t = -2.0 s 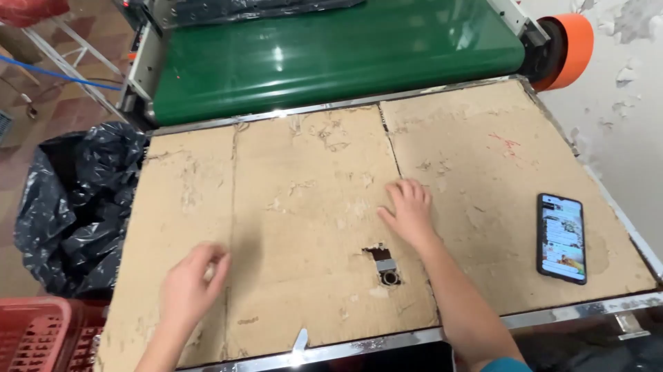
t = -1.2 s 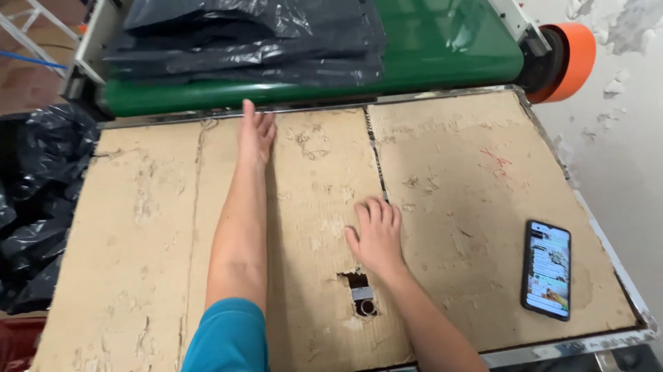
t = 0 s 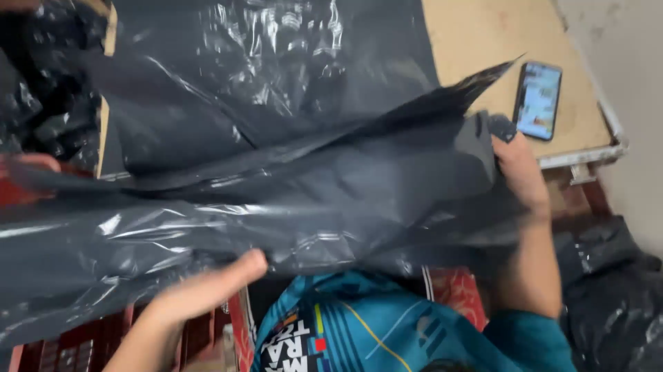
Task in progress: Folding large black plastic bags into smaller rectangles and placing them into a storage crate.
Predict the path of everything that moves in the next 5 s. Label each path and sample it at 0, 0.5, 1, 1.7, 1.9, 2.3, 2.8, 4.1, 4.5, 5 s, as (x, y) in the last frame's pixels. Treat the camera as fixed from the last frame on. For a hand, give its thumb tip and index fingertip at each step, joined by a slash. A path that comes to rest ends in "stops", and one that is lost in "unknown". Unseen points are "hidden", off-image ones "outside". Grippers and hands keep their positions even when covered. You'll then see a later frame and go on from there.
black plastic bag stack: (269, 145) (276, 231) (305, 296) (279, 250) (277, 262) (308, 226) (352, 233) (259, 168) outside outside
left hand: (259, 259)/(258, 254) (280, 276)/(270, 232) (284, 248)/(290, 236) (229, 300)/(225, 278) (266, 247)/(286, 224) (239, 250)/(246, 244) (134, 276)/(122, 276) outside (45, 56)/(48, 67) (137, 127)/(111, 146)
right hand: (480, 127)/(473, 121) (391, 262)/(404, 259) (389, 227)/(395, 200) (396, 262)/(403, 256) (407, 265)/(433, 262) (403, 240)/(405, 234) (445, 208)/(462, 200) unknown

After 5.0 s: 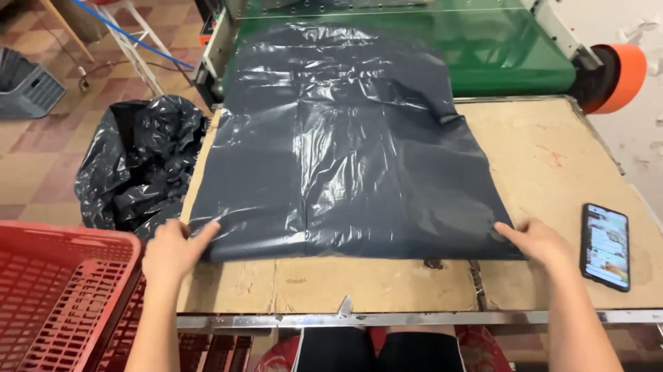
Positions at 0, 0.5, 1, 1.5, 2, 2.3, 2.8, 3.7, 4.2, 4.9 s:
black plastic bag stack: (342, 155) (341, 163) (352, 161) (357, 188) (352, 212) (352, 222) (353, 208) (332, 181) (336, 175) (344, 237)
left hand: (215, 221)/(186, 232) (202, 248)/(195, 263) (182, 250)/(183, 258) (178, 273)/(177, 284) (193, 313)/(183, 317) (199, 310)/(177, 313) (323, 228)/(312, 197) (340, 167)/(335, 147) (353, 170)/(350, 149) (202, 178)/(203, 179)
right hand: (494, 221)/(520, 242) (508, 230)/(499, 219) (523, 211)/(517, 197) (537, 255)/(547, 224) (533, 289)/(538, 264) (525, 295)/(533, 273) (375, 244)/(387, 212) (433, 127)/(459, 119) (431, 107)/(437, 102) (473, 168)/(465, 163)

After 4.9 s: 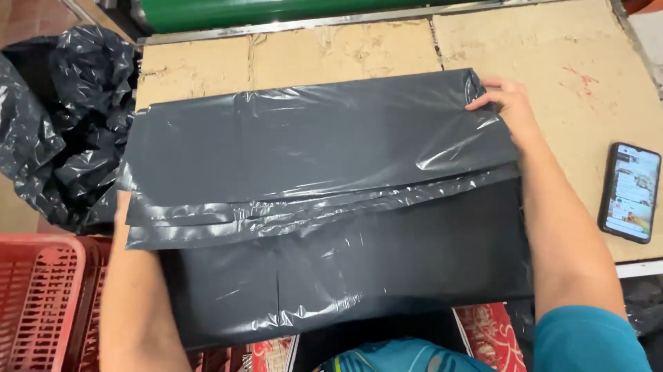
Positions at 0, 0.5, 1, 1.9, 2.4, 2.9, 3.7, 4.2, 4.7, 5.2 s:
black plastic bag stack: (331, 207) (333, 201) (331, 168) (339, 216) (346, 208) (348, 233) (414, 202) (458, 214) outside outside
left hand: (146, 155)/(151, 154) (232, 118)/(225, 96) (128, 100)/(124, 97) (351, 220)/(339, 180) (199, 231)/(166, 205) (284, 368)/(275, 362) (332, 204)/(316, 214) (390, 175)/(385, 159) outside/(508, 357) (515, 366)/(510, 343)
right hand: (481, 108)/(473, 102) (386, 109)/(382, 89) unknown

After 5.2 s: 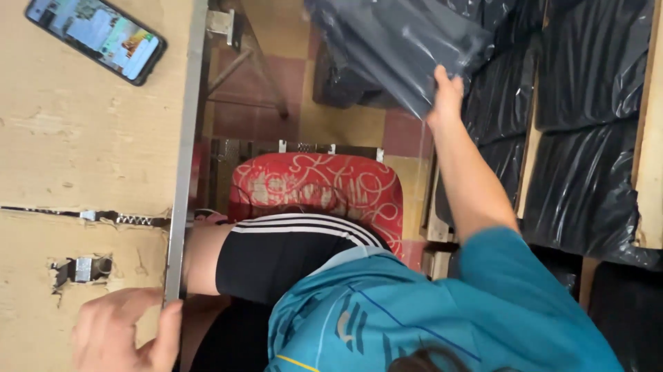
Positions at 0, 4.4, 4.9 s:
black plastic bag stack: (399, 46) (291, 73) (291, 73)
right hand: (437, 67)/(439, 67) (10, 195)/outside (210, 328)/(196, 308)

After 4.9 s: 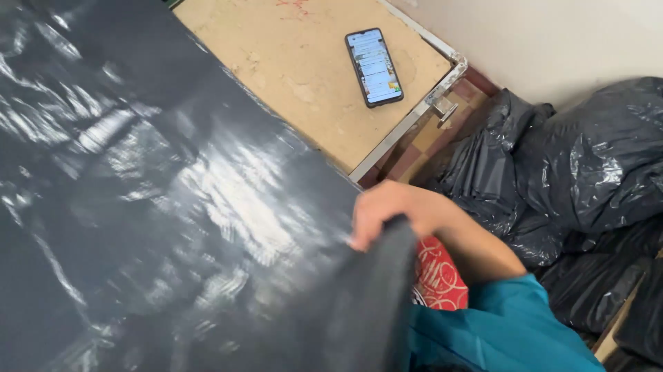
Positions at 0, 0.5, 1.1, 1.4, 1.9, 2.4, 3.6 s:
black plastic bag stack: (176, 207) (88, 236) (103, 203) (142, 221) (128, 218) (135, 206) (98, 196)
right hand: (394, 264)/(369, 249) (251, 91)/(244, 90) (272, 147)/(273, 122) (307, 160)/(297, 154) (213, 65)/(201, 46) (203, 61)/(191, 29) (95, 154)/(120, 151)

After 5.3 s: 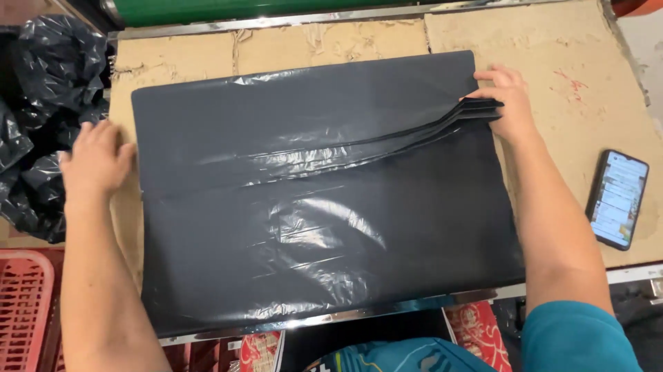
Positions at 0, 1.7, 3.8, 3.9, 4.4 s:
black plastic bag stack: (321, 191) (321, 159) (380, 218) (380, 217) (393, 191)
left hand: (128, 143)/(123, 134) (75, 85)/(83, 85) unknown
right hand: (468, 100)/(463, 100) (539, 48)/(525, 49) (314, 328)/(311, 320) (328, 325)/(318, 318) (406, 286)/(397, 261)

